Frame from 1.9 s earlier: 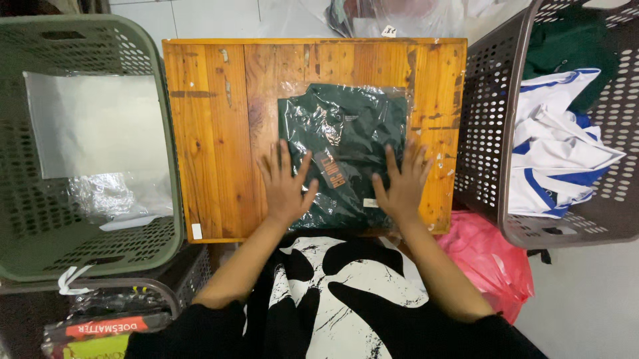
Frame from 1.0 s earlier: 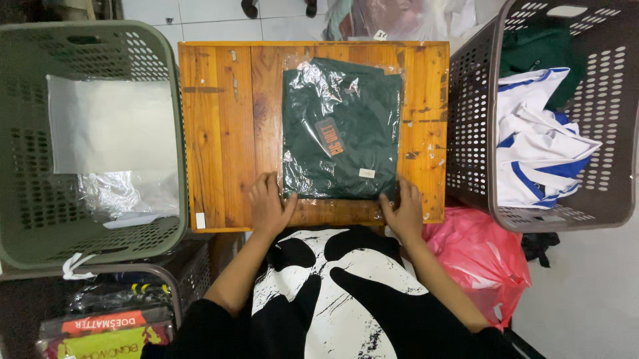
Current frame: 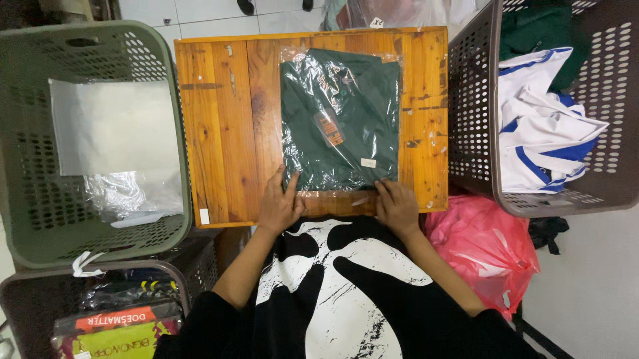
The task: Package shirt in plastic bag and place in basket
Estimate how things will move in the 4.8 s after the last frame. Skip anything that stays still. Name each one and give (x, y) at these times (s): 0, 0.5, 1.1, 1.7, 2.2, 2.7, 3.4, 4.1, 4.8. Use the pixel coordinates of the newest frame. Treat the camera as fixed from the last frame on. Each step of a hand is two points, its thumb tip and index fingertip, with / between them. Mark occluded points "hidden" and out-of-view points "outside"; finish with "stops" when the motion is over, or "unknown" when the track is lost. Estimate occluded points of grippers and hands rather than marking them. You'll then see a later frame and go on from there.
left hand: (300, 194)/(298, 172) (304, 195)/(304, 177) (307, 190)/(307, 176) (299, 181)/(291, 168) (297, 174)/(280, 160) (292, 184)/(292, 169) (298, 179)/(289, 181) (289, 197)/(289, 182) (297, 202)/(294, 196)
right hand: (378, 194)/(375, 181) (372, 201)/(368, 184) (378, 192)/(384, 175) (381, 188)/(392, 174) (378, 181)/(383, 175) (382, 185)/(381, 175) (382, 178)/(384, 175) (392, 194)/(388, 184) (386, 202)/(387, 201)

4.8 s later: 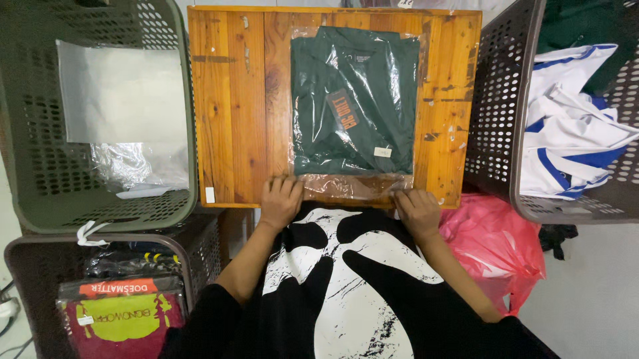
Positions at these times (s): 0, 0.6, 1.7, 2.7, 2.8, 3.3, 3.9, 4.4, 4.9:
left hand: (303, 188)/(302, 181) (286, 198)/(287, 198) (292, 179)/(291, 173) (294, 166)/(292, 169) (295, 166)/(291, 170) (280, 168)/(274, 165) (296, 175)/(289, 168) (352, 163)/(349, 135) (351, 164)/(347, 135)
right hand: (396, 194)/(397, 193) (409, 200)/(415, 199) (416, 185)/(417, 182) (413, 171)/(418, 174) (411, 171)/(420, 171) (418, 170)/(429, 166) (415, 170)/(426, 162) (366, 160)/(378, 131) (366, 161)/(376, 131)

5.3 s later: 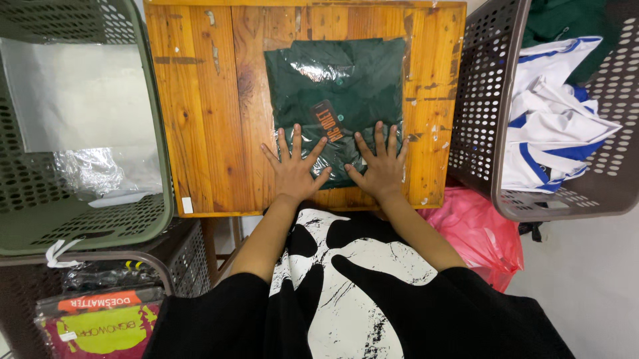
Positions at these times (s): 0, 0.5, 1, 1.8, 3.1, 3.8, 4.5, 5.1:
green shirt in clear plastic bag: (336, 113) (338, 115) (333, 131) (333, 127) (329, 121) (332, 119) (330, 119) (334, 125)
left hand: (331, 168)/(328, 139) (329, 168)/(328, 142) (323, 187)/(320, 156) (325, 139)/(323, 98) (320, 120)/(316, 82) (333, 97)/(324, 59) (333, 181)/(336, 152) (329, 184)/(328, 152)
right hand: (346, 164)/(355, 134) (348, 164)/(357, 133) (359, 179)/(367, 153) (334, 132)/(344, 91) (342, 113)/(356, 75) (333, 98)/(347, 57) (340, 170)/(343, 140) (341, 174)/(348, 143)

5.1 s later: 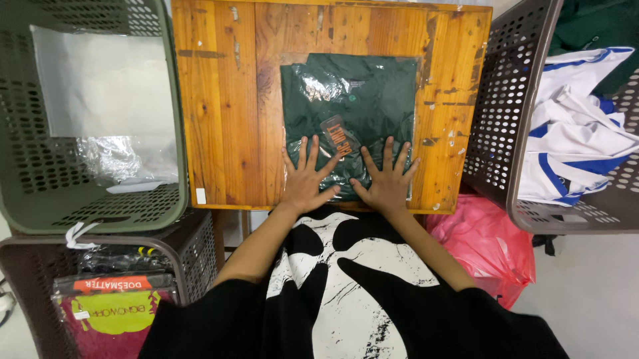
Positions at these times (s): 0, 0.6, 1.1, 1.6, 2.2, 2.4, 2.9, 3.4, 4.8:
green shirt in clear plastic bag: (348, 129) (347, 118) (347, 122) (347, 119) (345, 120) (344, 121) (346, 124) (347, 125) (364, 115)
left hand: (341, 187)/(341, 155) (297, 202)/(284, 180) (285, 189)/(288, 187) (295, 178)/(288, 173) (284, 177)/(269, 164) (277, 173)/(258, 157) (326, 190)/(319, 158) (326, 190)/(322, 157) (345, 157)/(346, 119)
right hand: (353, 178)/(362, 147) (400, 167)/(418, 152) (408, 179)/(416, 172) (406, 181)/(413, 169) (403, 183)/(416, 170) (403, 182)/(435, 160) (362, 188)/(375, 157) (361, 189)/(374, 156) (357, 169)/(378, 142)

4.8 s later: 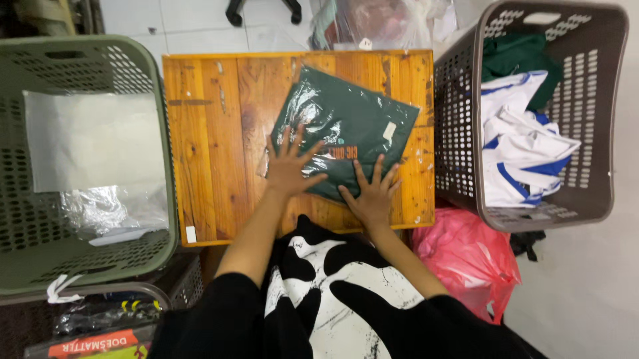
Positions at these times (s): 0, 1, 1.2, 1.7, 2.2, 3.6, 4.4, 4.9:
green shirt in clear plastic bag: (340, 138) (335, 156) stops
left hand: (328, 176)/(325, 142) (320, 200)/(317, 168) (319, 200)/(317, 168) (320, 180)/(315, 146) (325, 161)/(320, 125) (311, 152)/(300, 115) (328, 138)/(315, 104) (313, 133)/(302, 98)
right hand: (340, 187)/(356, 160) (346, 192)/(354, 161) (346, 192)/(355, 161) (348, 176)/(362, 143) (339, 158)/(346, 124) (347, 147)/(352, 122) (338, 140)/(349, 106) (349, 134)/(359, 106)

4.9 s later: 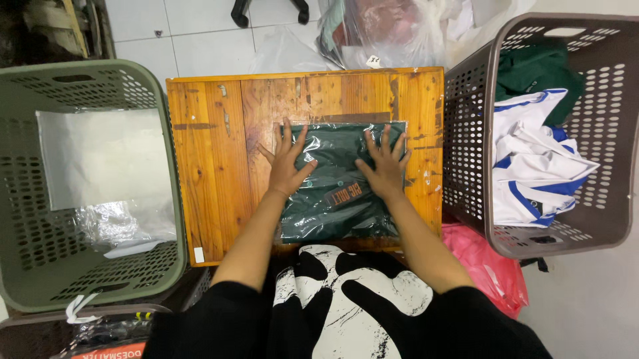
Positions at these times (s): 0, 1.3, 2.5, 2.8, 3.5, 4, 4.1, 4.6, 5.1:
left hand: (319, 163)/(307, 128) (328, 220)/(327, 189) (330, 174)/(320, 139) (329, 176)/(320, 141) (338, 157)/(331, 127) (339, 157)/(330, 126) (339, 157)/(330, 126) (324, 169)/(318, 147) (318, 215)/(307, 186)
right hand: (355, 162)/(366, 133) (350, 212)/(358, 184) (354, 175)/(360, 144) (354, 174)/(362, 145) (352, 157)/(359, 129) (351, 156)/(357, 127) (352, 157)/(358, 128) (360, 180)/(365, 152) (351, 214)/(356, 188)

